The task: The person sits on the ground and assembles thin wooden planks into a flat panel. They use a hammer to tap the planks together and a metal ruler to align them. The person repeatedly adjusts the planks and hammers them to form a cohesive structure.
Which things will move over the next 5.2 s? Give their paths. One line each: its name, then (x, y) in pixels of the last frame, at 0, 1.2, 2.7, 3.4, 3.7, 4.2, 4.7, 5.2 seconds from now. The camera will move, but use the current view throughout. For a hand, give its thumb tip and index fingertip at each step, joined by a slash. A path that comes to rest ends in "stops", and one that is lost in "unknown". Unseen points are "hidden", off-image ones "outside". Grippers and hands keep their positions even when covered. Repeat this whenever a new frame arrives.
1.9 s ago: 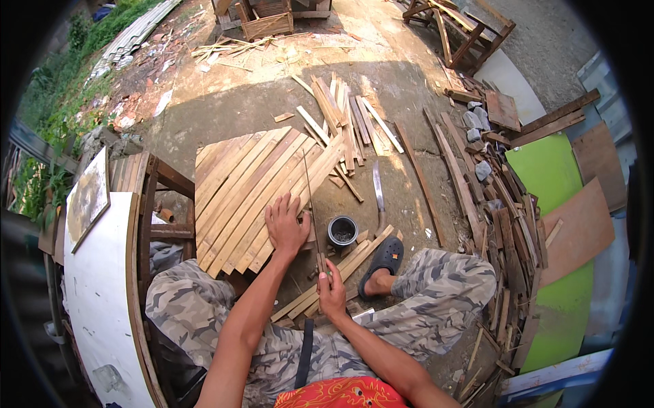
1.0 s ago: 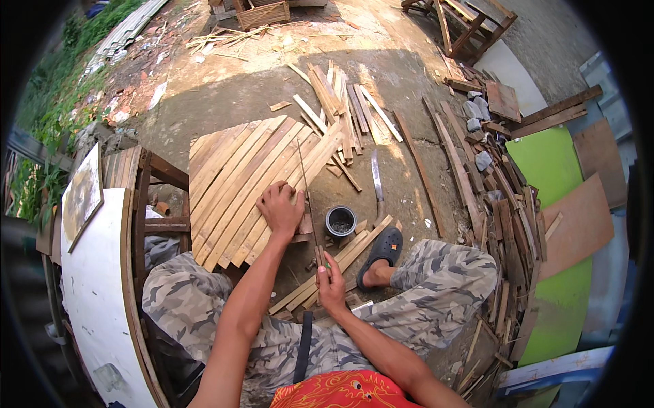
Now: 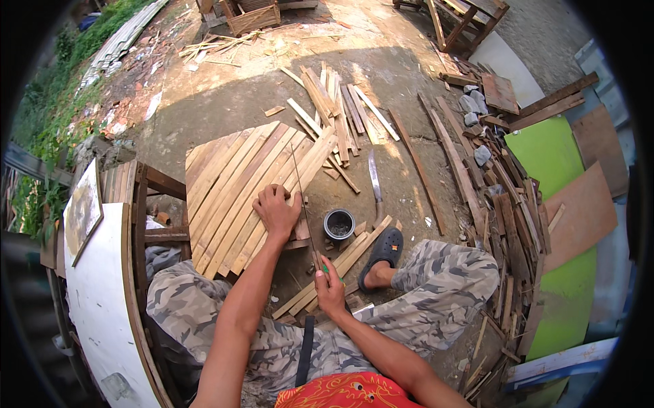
left hand: (297, 195)/(287, 196) (295, 192)/(285, 178) stops
right hand: (317, 273)/(322, 259) (317, 273)/(323, 258) (312, 270)/(318, 257) (315, 265)/(321, 250) (316, 265)/(322, 248) (316, 268)/(322, 253) (314, 261)/(321, 245) (312, 258)/(317, 246)

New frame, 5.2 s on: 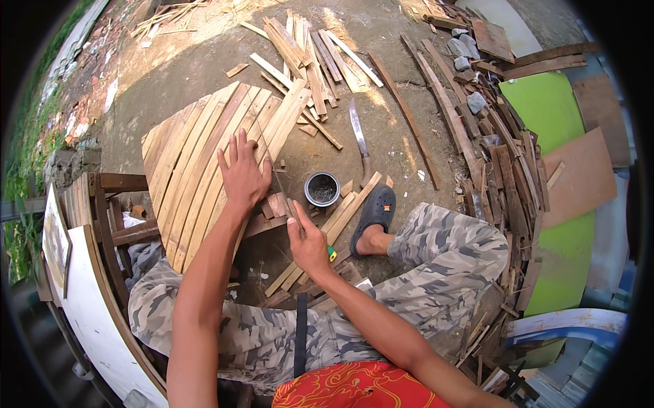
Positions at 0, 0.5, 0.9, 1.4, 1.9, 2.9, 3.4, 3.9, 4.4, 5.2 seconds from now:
hand saw with wooden handle: (276, 175) (281, 192) (281, 190) (289, 199) (271, 161) (287, 199) (277, 167) (280, 157) (302, 180) (282, 184)
left hand: (264, 161)/(252, 145) (263, 160)/(250, 144) (266, 159)/(252, 142) (269, 157)/(255, 142) (266, 156)/(252, 141) (265, 157)/(251, 142) (270, 156)/(256, 141) (266, 153)/(257, 142) (278, 162)/(260, 139) (267, 152)/(258, 137)
right hand: (295, 237)/(300, 220) (299, 243)/(305, 223) (301, 247)/(307, 227) (304, 245)/(310, 225) (294, 230)/(299, 212) (304, 246)/(308, 226) (296, 226)/(302, 208) (302, 213)/(305, 198) (321, 246)/(328, 224) (301, 241)/(306, 222)

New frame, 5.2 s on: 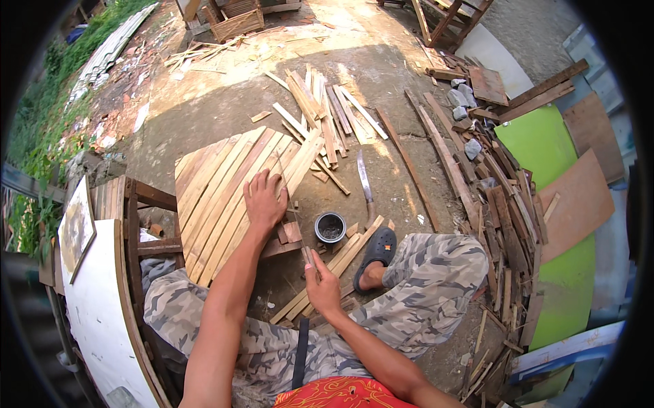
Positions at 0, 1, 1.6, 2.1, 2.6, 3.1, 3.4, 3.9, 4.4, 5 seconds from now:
hand saw with wooden handle: (295, 216) (286, 194) (287, 188) (291, 184) (289, 187) (287, 183) (289, 189) (288, 191) (287, 181) (284, 161)
left hand: (284, 190)/(277, 176) (275, 176)/(270, 163) (277, 168)/(273, 154) (280, 166)/(276, 154) (280, 166)/(276, 154) (277, 163)/(274, 149) (274, 151)/(272, 140) (270, 134)/(260, 128) stops
right hand: (308, 266)/(314, 251) (297, 241)/(301, 228) (298, 228)/(303, 217) (304, 230)/(309, 216) (300, 229)/(305, 218) (300, 230)/(305, 219) (301, 230)/(306, 217) (300, 234)/(306, 221) (300, 221)/(304, 210) (296, 196)/(300, 189)

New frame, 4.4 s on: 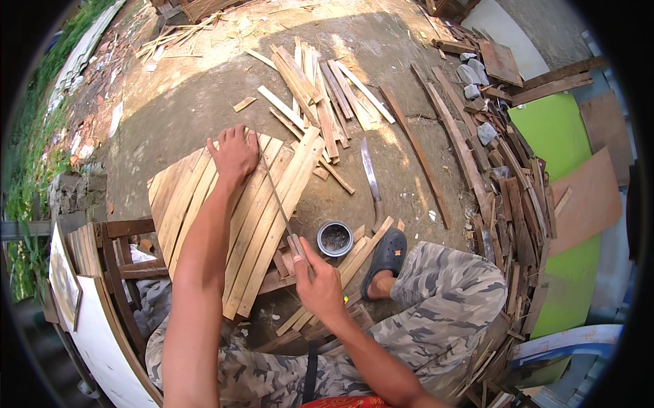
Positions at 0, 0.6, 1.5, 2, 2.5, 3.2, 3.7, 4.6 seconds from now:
hand saw with wooden handle: (279, 204) (272, 177) (251, 166) (267, 161) (271, 173) (264, 172) (264, 170) (259, 148)
left hand: (252, 133)/(241, 127) (250, 137)/(243, 131) (246, 158)/(238, 152) (254, 143)/(248, 137) (256, 136)/(250, 132) (250, 137)/(244, 133) stops
right hand: (299, 257)/(303, 238) (292, 226)/(296, 210) (266, 222)/(276, 197) (270, 227)/(289, 194) (280, 236)/(293, 204) (273, 227)/(282, 198) (270, 214)/(280, 186) (265, 179)/(271, 162)

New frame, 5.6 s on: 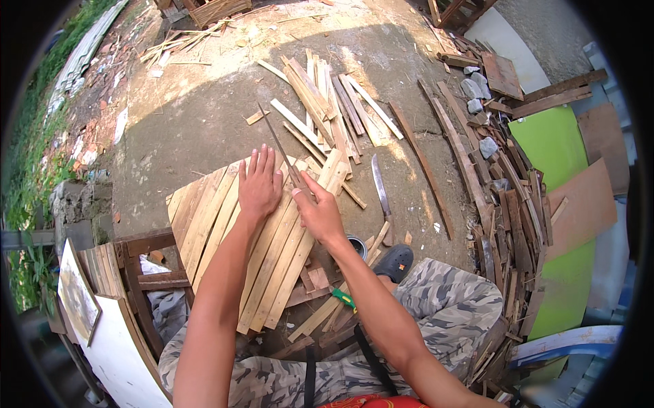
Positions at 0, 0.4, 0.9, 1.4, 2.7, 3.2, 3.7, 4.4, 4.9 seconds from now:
hand saw with wooden handle: (285, 157) (289, 169) (286, 165) (307, 208) (286, 171) (279, 146) (278, 143) (283, 155) (278, 147)
left hand: (278, 172)/(269, 149) (282, 179)/(275, 154) (280, 181)/(275, 157) (279, 183)/(274, 159) (272, 159)/(254, 151) (271, 161)/(252, 152) (269, 157)/(255, 152) stops
right hand: (292, 194)/(302, 175) (298, 215)/(308, 186) (296, 200)/(303, 172) (326, 268)/(334, 235) (293, 219)/(300, 188) (283, 193)/(290, 164) (284, 189)/(291, 161) (291, 191)/(300, 167) (285, 179)/(293, 152)

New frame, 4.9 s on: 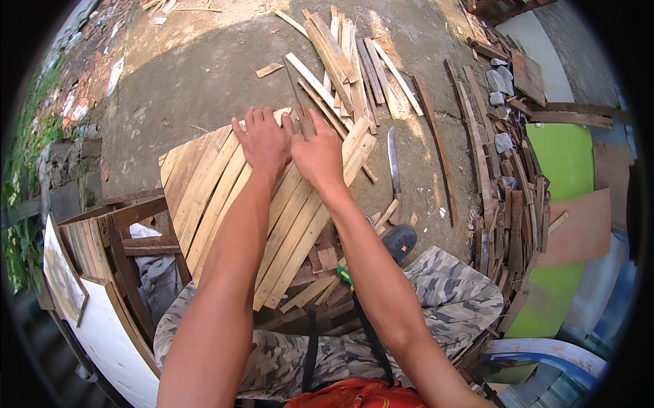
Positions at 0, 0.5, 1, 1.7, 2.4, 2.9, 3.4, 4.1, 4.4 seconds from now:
hand saw with wooden handle: (300, 107) (293, 93) (296, 93) (329, 178) (300, 97) (300, 94) (296, 90) (316, 148) (319, 170)
left hand: (285, 116)/(270, 112) (285, 115)/(266, 109) (283, 116)/(259, 104) (284, 115)/(263, 112) (284, 116)/(264, 112) (285, 115)/(265, 112) (286, 118)/(267, 114) (284, 113)/(265, 108) (286, 138)/(267, 116)
right hand: (304, 146)/(316, 116) (301, 130)/(310, 110) (299, 125)/(310, 111) (335, 221)/(344, 178) (307, 141)/(316, 122) (305, 140)/(317, 116) (300, 124)/(312, 107) (318, 192)/(331, 160) (313, 228)/(330, 190)

